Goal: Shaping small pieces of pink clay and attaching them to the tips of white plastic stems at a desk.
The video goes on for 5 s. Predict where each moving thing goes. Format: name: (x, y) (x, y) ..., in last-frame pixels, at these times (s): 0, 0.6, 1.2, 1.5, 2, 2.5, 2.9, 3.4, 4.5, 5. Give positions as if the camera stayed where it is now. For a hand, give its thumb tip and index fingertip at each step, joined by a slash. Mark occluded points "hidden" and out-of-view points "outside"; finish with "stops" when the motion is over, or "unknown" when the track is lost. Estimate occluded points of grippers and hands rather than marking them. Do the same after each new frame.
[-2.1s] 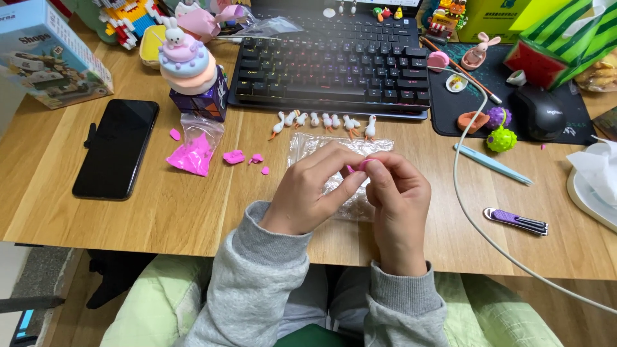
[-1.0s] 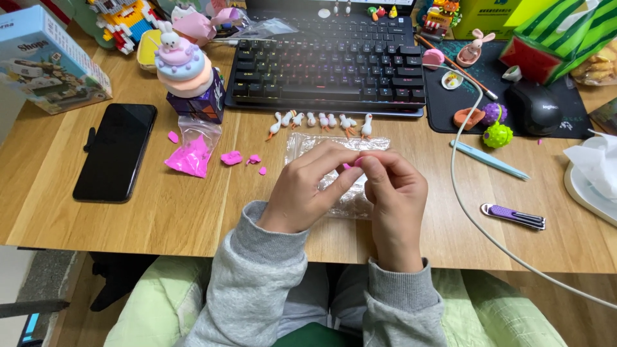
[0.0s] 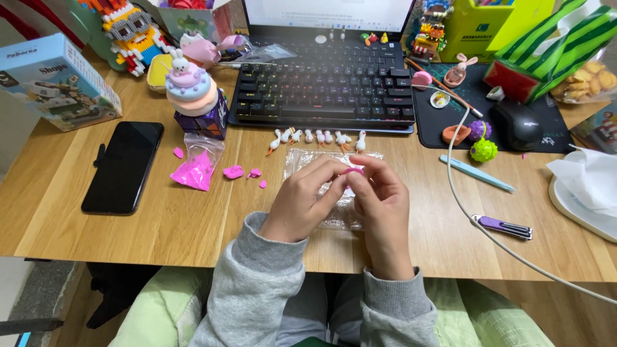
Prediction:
flat pink clay petal: (354, 172) (364, 171) (345, 179) (347, 179) (346, 174) (349, 171) (343, 134) (364, 93) (339, 132) (349, 130)
left hand: (347, 176)/(354, 178) (352, 181)/(360, 174) (347, 183)/(350, 184) (347, 182)/(353, 184) (343, 176)/(347, 181) (346, 175)/(352, 175) (341, 135)/(345, 137) (363, 90)/(364, 94) (337, 135)/(337, 145) (347, 133)/(348, 136)
right hand: (348, 172)/(351, 159) (362, 171)/(357, 162) (353, 174)/(348, 166) (352, 175)/(348, 167) (347, 174)/(347, 164) (355, 170)/(352, 163) (398, 168)/(386, 146) (386, 79)/(373, 79) (164, 337)/(181, 344) unknown

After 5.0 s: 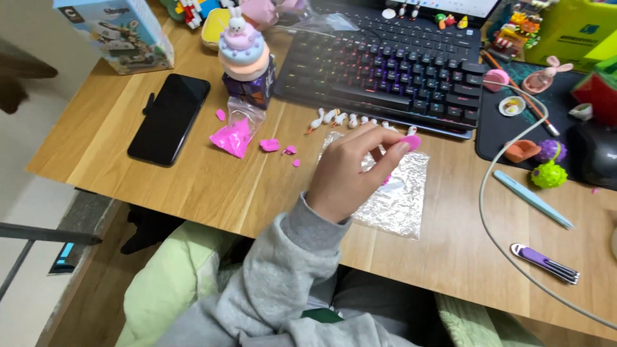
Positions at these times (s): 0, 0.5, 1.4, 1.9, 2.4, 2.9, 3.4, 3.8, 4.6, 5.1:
flat pink clay petal: (410, 144) (422, 126) (427, 112) (425, 115) (422, 117) (422, 118) (423, 118) (424, 120) (411, 126) (415, 127)
light green quilted cloth: (174, 280) (136, 284) (228, 188) stops
left hand: (408, 147)/(407, 149) (420, 131)/(417, 133) (426, 113)/(430, 117) (418, 118)/(423, 121) (418, 116)/(419, 113) (418, 119)/(417, 117) (418, 121)/(417, 120) (425, 130)/(426, 123) (413, 128)/(410, 132) (416, 132)/(417, 133)

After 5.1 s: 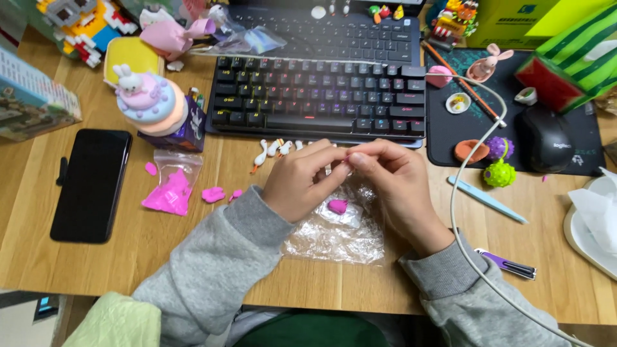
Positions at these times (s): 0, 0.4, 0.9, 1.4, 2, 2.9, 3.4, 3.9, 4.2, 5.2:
flat pink clay petal: (347, 157) (356, 155) (355, 156) (357, 154) (360, 155) (362, 157) (358, 154) (358, 158) (354, 158) (354, 154)

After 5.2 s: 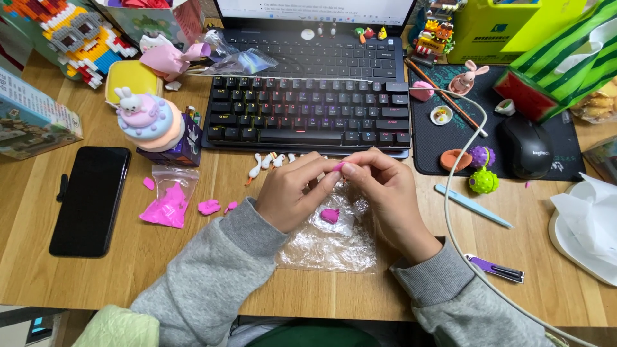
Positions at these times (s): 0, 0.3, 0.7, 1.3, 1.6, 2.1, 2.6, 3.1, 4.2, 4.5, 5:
flat pink clay petal: (339, 167) (343, 168) (344, 168) (340, 163) (337, 162) (339, 164) (324, 157) (325, 157) (338, 162) (345, 167) (348, 167)
left hand: (336, 172)/(344, 170) (337, 178)/(343, 175) (335, 175)/(345, 172) (335, 170)/(337, 162) (333, 165)/(335, 162) (339, 172)/(339, 156) (330, 160)/(332, 152) (331, 162)/(332, 159) (337, 165)/(336, 160) (339, 174)/(339, 165) (341, 176)/(342, 169)

